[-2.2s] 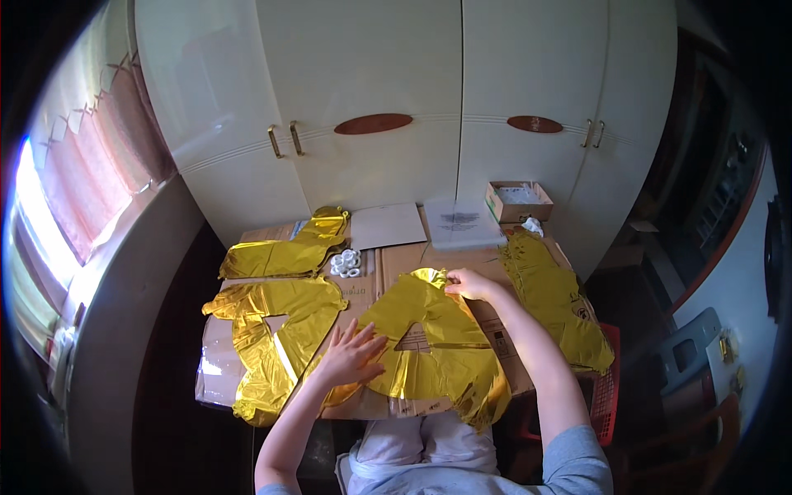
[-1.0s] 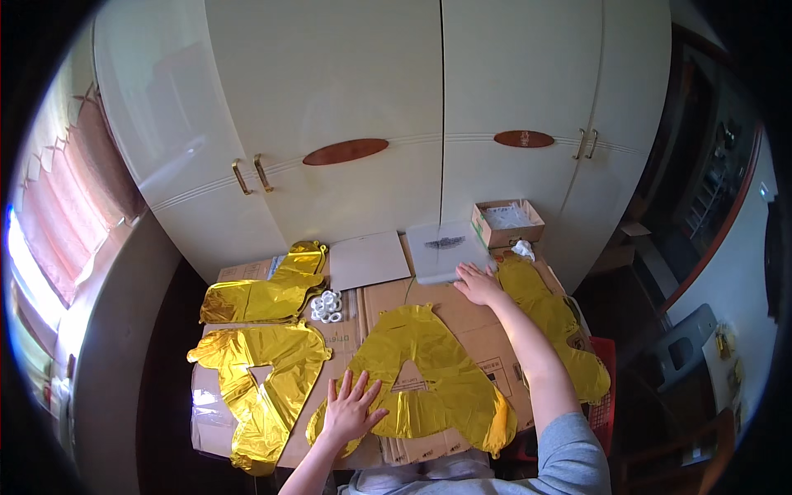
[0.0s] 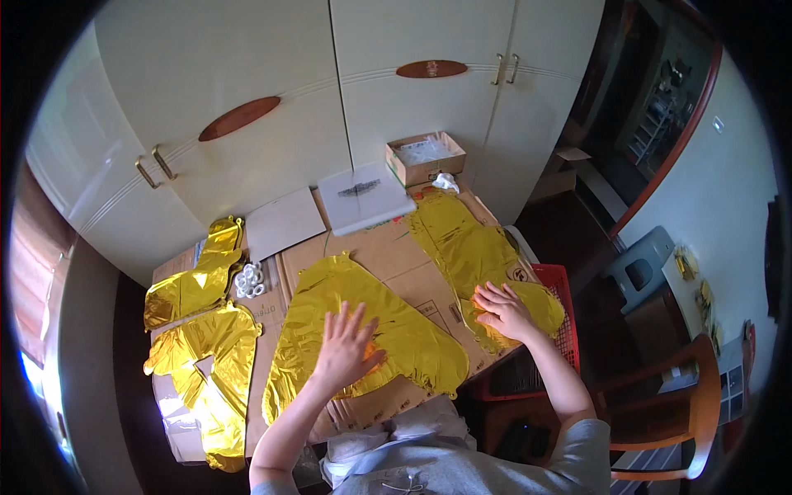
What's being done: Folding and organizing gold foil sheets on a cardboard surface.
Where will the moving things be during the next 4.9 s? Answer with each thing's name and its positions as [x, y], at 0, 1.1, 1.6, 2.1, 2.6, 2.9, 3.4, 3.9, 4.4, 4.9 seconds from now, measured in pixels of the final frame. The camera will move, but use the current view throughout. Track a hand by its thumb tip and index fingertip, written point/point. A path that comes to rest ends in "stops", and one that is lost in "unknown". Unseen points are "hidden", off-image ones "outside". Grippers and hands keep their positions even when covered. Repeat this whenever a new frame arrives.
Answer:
long gold foil letter balloon: [480, 266] [511, 246] [509, 249] [384, 343] [353, 349] [358, 347] [365, 337] [367, 341] [364, 334] [368, 343]
left hand: [383, 353]/[373, 318] [471, 326]/[478, 312] [454, 297]/[461, 287] [348, 302]/[329, 282] [320, 312]/[297, 280] [358, 351]/[347, 313] [376, 345]/[360, 307] unknown
right hand: [478, 322]/[476, 296] [548, 222]/[543, 223] [496, 245]/[497, 243] [368, 399]/[366, 392] [398, 349]/[393, 326] [415, 343]/[411, 317] [413, 332]/[411, 304] [409, 343]/[406, 316] [346, 263]/[342, 243] [381, 313]/[373, 287]

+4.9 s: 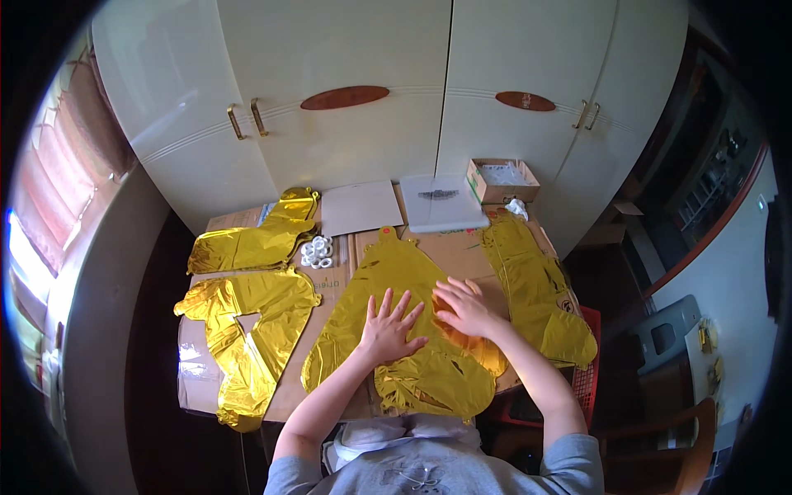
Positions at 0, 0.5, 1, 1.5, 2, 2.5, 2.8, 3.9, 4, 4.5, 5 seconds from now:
left hand: [425, 340]/[422, 302] [424, 339]/[420, 302] [426, 340]/[420, 300] [287, 260]/[288, 252] [269, 263]/[272, 254] [269, 258]/[269, 256] stops
right hand: [439, 312]/[436, 287] [454, 334]/[456, 308] [464, 358]/[466, 326] [363, 307]/[357, 288] [286, 263]/[287, 256] [278, 252]/[281, 250] [280, 246]/[278, 242] [279, 254]/[281, 251] [280, 251]/[281, 248] [276, 238]/[277, 236] [282, 258]/[285, 249]

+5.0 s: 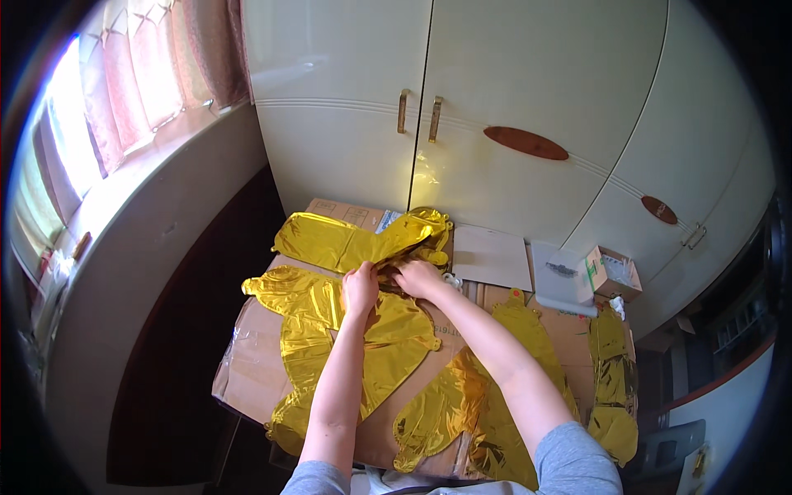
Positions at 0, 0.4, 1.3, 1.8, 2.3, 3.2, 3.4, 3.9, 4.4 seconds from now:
bent gold foil letter balloon: [361, 244] [362, 243] [375, 295] [472, 299] [560, 336] [500, 409] [505, 409] stops
left hand: [373, 267]/[372, 267] [368, 264]/[366, 265] [348, 235]/[351, 226] [463, 279]/[462, 262] [508, 279]/[517, 271] [477, 370]/[484, 355] [506, 408]/[512, 371] [503, 415]/[508, 374] [500, 416]/[503, 372]
right hand: [392, 277]/[396, 268] [387, 282]/[403, 253] [396, 368]/[411, 285] [550, 332]/[552, 322] [648, 368]/[649, 365] [506, 478]/[499, 472] [508, 479]/[502, 472] [513, 474]/[508, 458] [513, 473]/[508, 458]

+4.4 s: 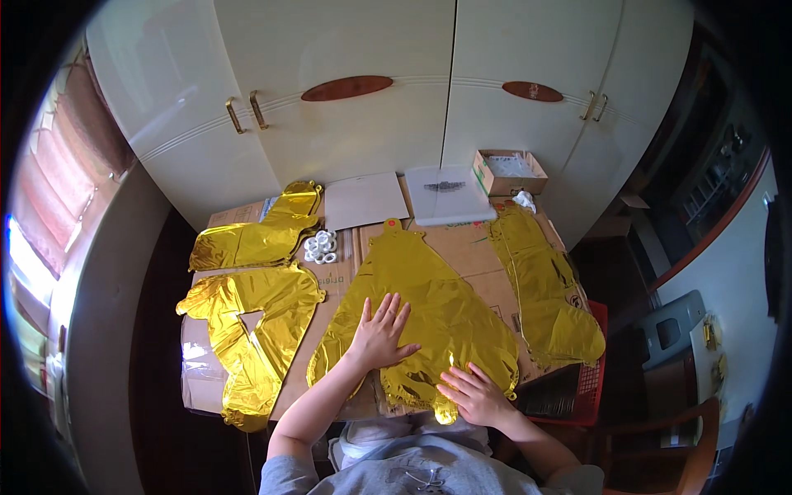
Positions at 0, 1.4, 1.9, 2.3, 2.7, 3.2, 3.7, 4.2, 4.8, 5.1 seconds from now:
right hand: [456, 401]/[440, 387] [448, 294]/[456, 279] [449, 292]/[457, 281] [445, 291]/[453, 281] [444, 295]/[453, 287] [454, 312]/[443, 301] [439, 318]/[434, 296] [439, 329]/[431, 278] [439, 331]/[429, 275] [438, 332]/[429, 271]

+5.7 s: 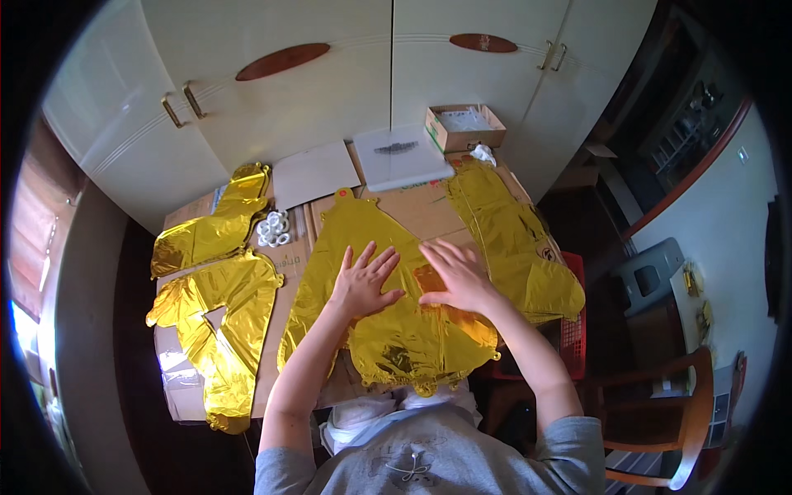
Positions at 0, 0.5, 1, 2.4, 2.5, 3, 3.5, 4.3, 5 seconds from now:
right hand: [425, 303]/[427, 248] [486, 367]/[474, 376] [434, 371]/[439, 367] [415, 352]/[416, 326] [413, 353]/[414, 326] [409, 365]/[405, 321] [422, 357]/[419, 329] [431, 378]/[416, 312] [461, 379]/[464, 376]

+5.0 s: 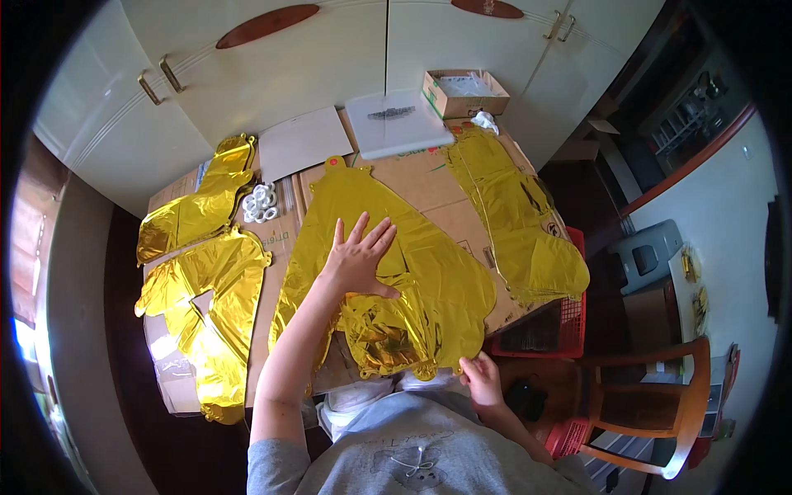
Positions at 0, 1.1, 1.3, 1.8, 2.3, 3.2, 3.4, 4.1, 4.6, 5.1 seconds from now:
long gold foil letter balloon: [439, 319] [404, 312] [404, 314] [399, 312] [397, 317] [395, 320] [399, 317] [393, 319] [396, 336] [396, 336]
bent gold foil letter balloon: hidden hidden hidden [373, 305] [375, 310] [375, 314] [376, 313] [374, 313] [376, 331] [376, 331]
right hand: [461, 358]/[463, 355] [426, 341]/[418, 321] [425, 343]/[417, 319] [426, 347]/[411, 293] [423, 346]/[411, 296] [434, 364]/[417, 315] [434, 358]/[419, 342] [431, 302]/[427, 270] [428, 307]/[427, 270] [466, 295]/[477, 266]

